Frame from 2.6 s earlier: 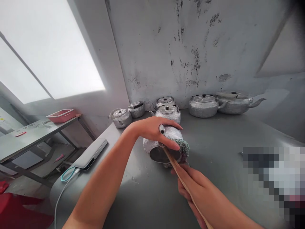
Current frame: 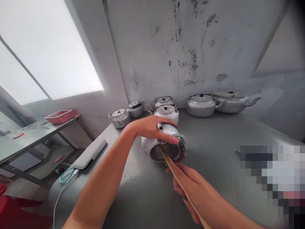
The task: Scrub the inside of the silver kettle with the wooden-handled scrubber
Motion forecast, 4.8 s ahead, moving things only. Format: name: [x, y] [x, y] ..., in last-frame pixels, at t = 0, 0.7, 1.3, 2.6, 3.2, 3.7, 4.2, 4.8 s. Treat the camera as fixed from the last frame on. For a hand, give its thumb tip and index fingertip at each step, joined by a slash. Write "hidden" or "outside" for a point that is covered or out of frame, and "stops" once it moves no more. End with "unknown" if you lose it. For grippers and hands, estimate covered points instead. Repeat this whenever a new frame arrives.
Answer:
left hand: [180, 143]/[179, 127] [179, 143]/[179, 127] [179, 143]/[179, 127] [176, 148]/[182, 130] [176, 147]/[180, 129] [178, 142]/[178, 127] stops
right hand: [172, 163]/[167, 175] [170, 163]/[165, 176] [172, 162]/[166, 176] [170, 168]/[169, 184] [174, 163]/[176, 182] [171, 170]/[170, 184] [172, 169]/[167, 179] [172, 167]/[166, 177]

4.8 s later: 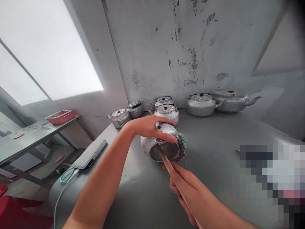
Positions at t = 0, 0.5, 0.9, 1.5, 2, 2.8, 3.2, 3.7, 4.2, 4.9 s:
open silver kettle with wrapped handle: [163, 144] [162, 144] [163, 144] [163, 144] [163, 144] [164, 141] [165, 140] [158, 141] [160, 142] [154, 142]
wooden-handled scrubber: [178, 185] [178, 185] [180, 185] [182, 185] [181, 185] [187, 179] [191, 179] [188, 181] [189, 183] [187, 176]
right hand: [171, 167]/[166, 177] [172, 165]/[167, 174] [172, 165]/[170, 178] [173, 166]/[167, 176] [171, 165]/[167, 178] [178, 157]/[178, 176] [179, 154]/[182, 171] [174, 157]/[174, 173] [173, 157]/[174, 176] [174, 158]/[178, 177]

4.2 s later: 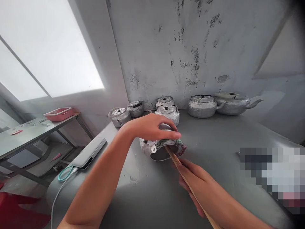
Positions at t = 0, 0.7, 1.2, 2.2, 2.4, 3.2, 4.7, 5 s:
open silver kettle with wrapped handle: [161, 142] [155, 142] [155, 143] [156, 142] [157, 143] [158, 145] [159, 146] [160, 148]
wooden-handled scrubber: [190, 184] [188, 177] [184, 182] [183, 183] [183, 185] [185, 181] [187, 181] [190, 181]
left hand: [180, 137]/[177, 133] [176, 141]/[174, 127] [175, 139]/[172, 130] [177, 139]/[173, 129] [178, 140]/[174, 130] [182, 145]/[176, 131] [183, 148]/[175, 135] [187, 154]/[179, 138]
right hand: [174, 158]/[175, 177] [175, 158]/[179, 177] [171, 163]/[173, 179] [172, 165]/[179, 186] [174, 167]/[178, 189] [177, 176]/[183, 195] [197, 189]/[179, 184] [193, 185]/[179, 183]

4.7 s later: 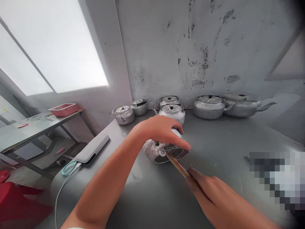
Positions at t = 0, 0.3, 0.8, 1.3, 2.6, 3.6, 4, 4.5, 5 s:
wooden-handled scrubber: [193, 183] [196, 184] [196, 187] [192, 190] [192, 184] stops
left hand: [192, 149]/[182, 135] [196, 156]/[186, 138] [198, 159]/[187, 141] [195, 157]/[187, 140] [192, 148]/[183, 134] [192, 144]/[180, 133] stops
right hand: [204, 192]/[184, 186] [200, 188]/[184, 185] [198, 198]/[184, 188] [185, 180]/[186, 195] [189, 185]/[184, 190] [190, 177]/[194, 200] [186, 176]/[192, 198] [186, 176]/[190, 197] [187, 179]/[188, 198]

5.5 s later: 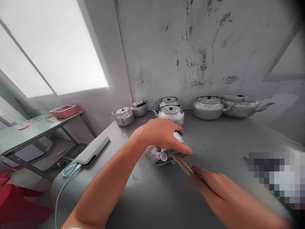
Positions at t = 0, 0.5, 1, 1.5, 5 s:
wooden-handled scrubber: [198, 181] [197, 186] [197, 185] [199, 184] [190, 187]
left hand: [193, 154]/[183, 136] [196, 159]/[186, 139] [199, 161]/[186, 138] [195, 160]/[186, 138] [192, 154]/[182, 137]
right hand: [194, 183]/[187, 186] [195, 192]/[184, 194] [190, 186]/[187, 195] [193, 190]/[193, 195] [182, 182]/[189, 204]

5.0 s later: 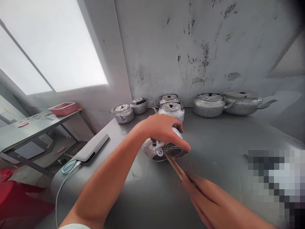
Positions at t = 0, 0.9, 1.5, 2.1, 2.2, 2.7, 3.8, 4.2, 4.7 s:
wooden-handled scrubber: [190, 184] [187, 184] [187, 181] [186, 178] [186, 179] [184, 180] [193, 183] [185, 184] [184, 184]
left hand: [192, 152]/[182, 135] [190, 148]/[180, 133] [190, 147]/[180, 133] [185, 140]/[177, 131] [185, 141]/[177, 131] [184, 140]/[176, 131] [183, 138]/[176, 130] stops
right hand: [182, 180]/[188, 201] [180, 180]/[191, 201] [183, 181]/[188, 198] [180, 175]/[185, 192] [178, 175]/[184, 193] [172, 162]/[171, 174] [178, 159]/[172, 168] [172, 163]/[174, 177] [170, 161]/[171, 177]

